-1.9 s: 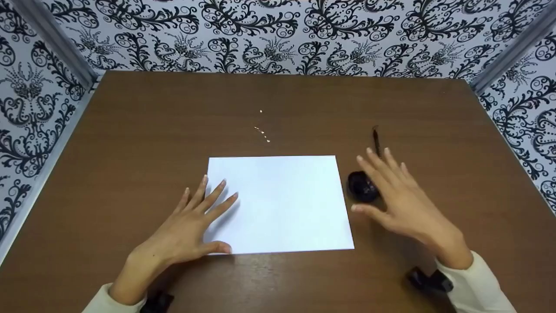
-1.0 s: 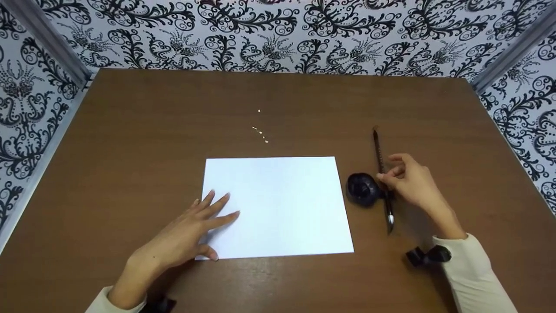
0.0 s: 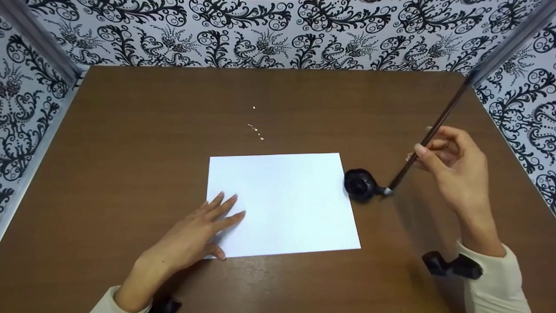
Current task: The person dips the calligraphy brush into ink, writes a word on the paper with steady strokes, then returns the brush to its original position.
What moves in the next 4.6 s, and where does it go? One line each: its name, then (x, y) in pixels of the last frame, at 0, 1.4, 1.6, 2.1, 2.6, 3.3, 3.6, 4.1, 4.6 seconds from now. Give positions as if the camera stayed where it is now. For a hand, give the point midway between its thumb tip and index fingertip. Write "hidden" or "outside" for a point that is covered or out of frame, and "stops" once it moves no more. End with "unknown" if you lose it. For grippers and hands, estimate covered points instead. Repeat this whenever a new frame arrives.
dark calligraphy brush: (431, 135) (399, 139) (413, 131) (364, 110) (298, 109) (271, 122) (267, 125) (265, 127) (262, 128)
right hand: (424, 143) (390, 153) (398, 145) (344, 125) (286, 123) (263, 132) (259, 135) (257, 137) (254, 141)

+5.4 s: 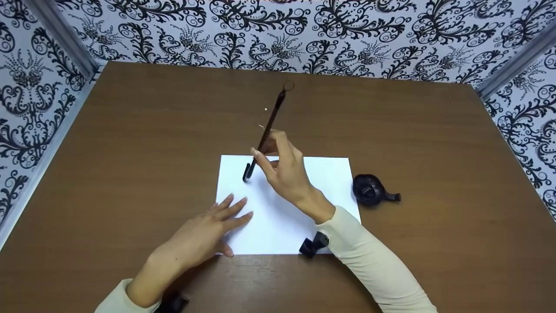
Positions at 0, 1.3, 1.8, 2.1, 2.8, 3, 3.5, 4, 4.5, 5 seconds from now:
dark calligraphy brush: (266, 134) (277, 129) (275, 129) (274, 130) (271, 133) (270, 134) (275, 131) (278, 128) (284, 123) (288, 123)
right hand: (258, 148) (268, 140) (267, 140) (267, 142) (266, 145) (266, 145) (270, 143) (273, 139) (278, 135) (281, 132)

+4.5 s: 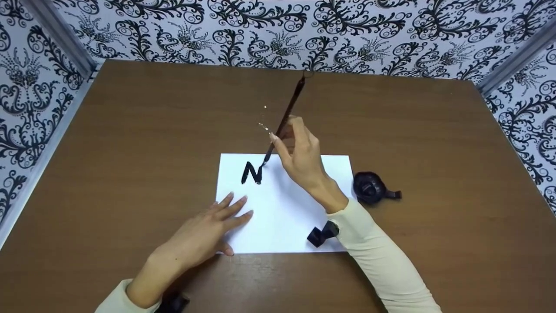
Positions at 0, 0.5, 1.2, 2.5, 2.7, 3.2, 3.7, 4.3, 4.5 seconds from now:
dark calligraphy brush: (284, 121) (288, 121) (286, 120) (305, 124) (305, 124) (302, 127) (298, 128) (294, 130) (293, 131)
right hand: (277, 133) (280, 130) (280, 132) (295, 134) (294, 134) (292, 136) (289, 139) (287, 142) (287, 143)

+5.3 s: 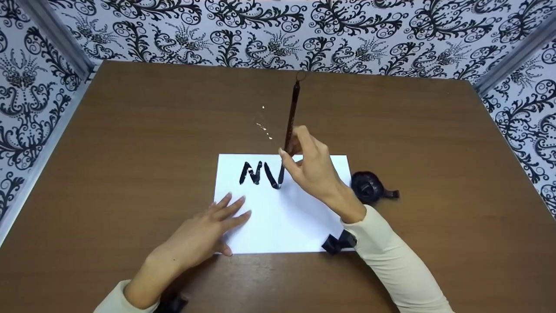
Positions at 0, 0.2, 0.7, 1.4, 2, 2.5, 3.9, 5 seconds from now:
dark calligraphy brush: (288, 134) (291, 133) (295, 129) (301, 124) (331, 110) (336, 121) (329, 127) (326, 128)
right hand: (285, 147) (287, 145) (290, 140) (295, 134) (319, 122) (326, 132) (319, 137) (316, 138)

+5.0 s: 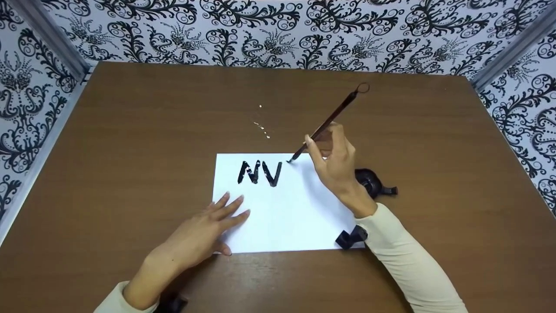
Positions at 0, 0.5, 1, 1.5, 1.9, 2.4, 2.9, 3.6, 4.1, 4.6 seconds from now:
dark calligraphy brush: (323, 126) (319, 127) (315, 130) (310, 133) (305, 137) (319, 130) (334, 118) (328, 123) (325, 123) (320, 126)
right hand: (314, 136) (311, 139) (307, 142) (304, 147) (301, 152) (312, 142) (325, 129) (320, 133) (318, 135) (315, 139)

